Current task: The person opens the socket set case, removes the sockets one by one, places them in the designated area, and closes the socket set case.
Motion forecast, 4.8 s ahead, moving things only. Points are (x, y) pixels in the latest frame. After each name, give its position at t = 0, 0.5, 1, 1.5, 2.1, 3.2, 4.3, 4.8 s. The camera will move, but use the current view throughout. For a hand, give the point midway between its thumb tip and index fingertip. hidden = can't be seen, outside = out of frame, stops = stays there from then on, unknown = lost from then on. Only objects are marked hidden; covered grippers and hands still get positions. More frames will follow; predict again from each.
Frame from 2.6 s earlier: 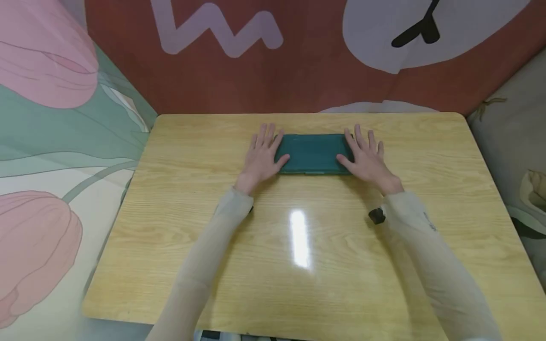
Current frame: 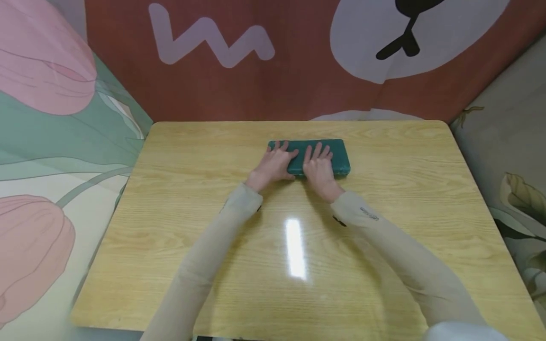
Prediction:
green socket set case: (309, 158) (309, 160) (309, 162) (308, 167) (312, 170) (312, 166) (310, 166) (312, 174)
left hand: (300, 164) (300, 166) (300, 168) (299, 171) (271, 171) (306, 175) (298, 179) unknown
right hand: (310, 155) (310, 159) (312, 170) (311, 177) (315, 170) (319, 133) (313, 120) (314, 131)

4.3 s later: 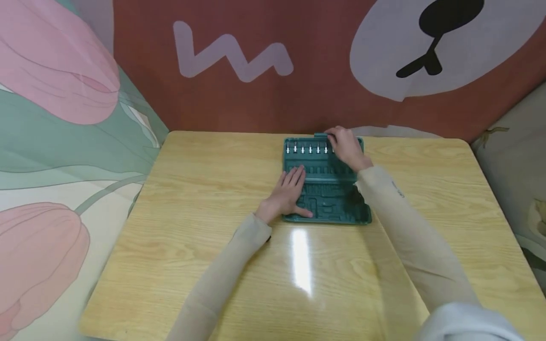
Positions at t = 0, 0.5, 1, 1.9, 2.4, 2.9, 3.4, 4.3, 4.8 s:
right hand: (329, 134) (329, 145) (331, 158) (329, 191) (328, 191) (337, 169) (347, 157) stops

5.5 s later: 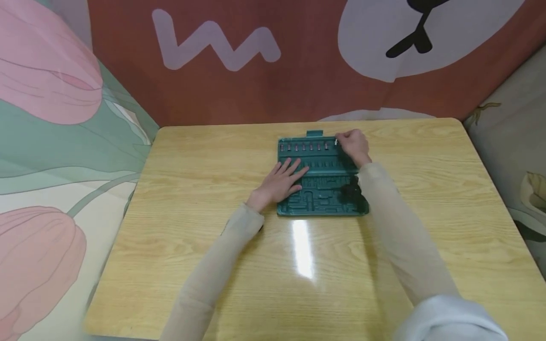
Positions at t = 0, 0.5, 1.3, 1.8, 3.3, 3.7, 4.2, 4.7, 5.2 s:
small metal socket: (336, 142) (355, 137) (359, 148) (358, 148) (357, 149) hidden hidden hidden hidden
right hand: (340, 139) (359, 132) (362, 143) (360, 147) (360, 141) (333, 137) (331, 144) stops

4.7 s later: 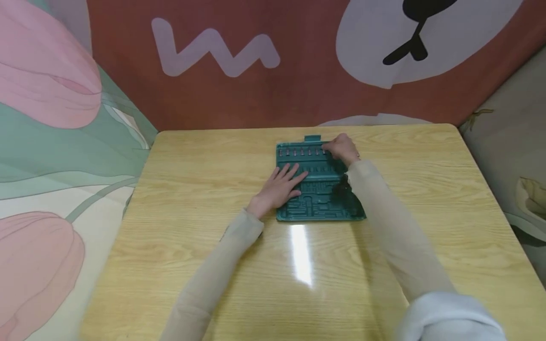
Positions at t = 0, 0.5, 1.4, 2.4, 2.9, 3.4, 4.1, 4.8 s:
small metal socket: (324, 151) (323, 149) (334, 145) (363, 151) stops
right hand: (330, 150) (329, 148) (337, 139) (368, 144) (365, 149) stops

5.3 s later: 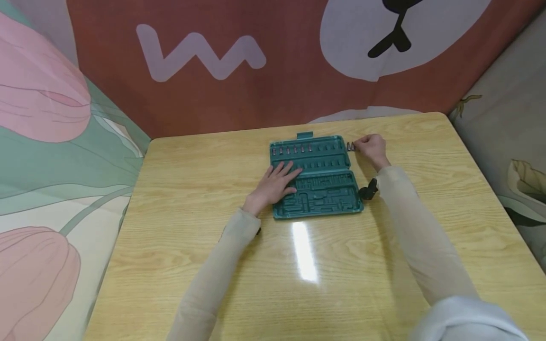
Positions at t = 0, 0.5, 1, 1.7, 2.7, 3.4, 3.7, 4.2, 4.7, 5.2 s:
small metal socket: (310, 149) (310, 149) (310, 149) (310, 149) (310, 147) (311, 145) (312, 145) (330, 143) (356, 143) (358, 147)
right hand: (359, 143) (360, 144) (333, 134) (314, 147) (313, 145) (314, 140) (315, 139) (333, 137) (357, 140) (359, 145)

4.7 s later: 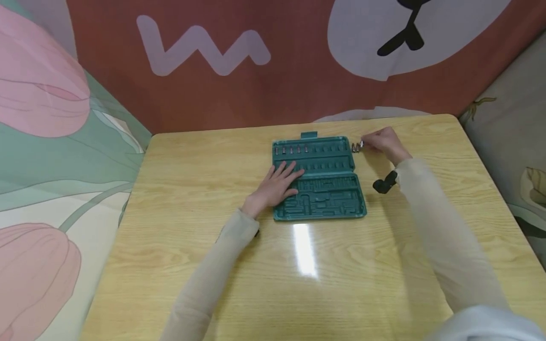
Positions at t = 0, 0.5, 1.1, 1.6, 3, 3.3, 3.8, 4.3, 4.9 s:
right hand: (364, 141) (365, 146) (366, 145) (368, 144) (315, 137) (309, 142) (309, 146) (308, 145) (311, 139)

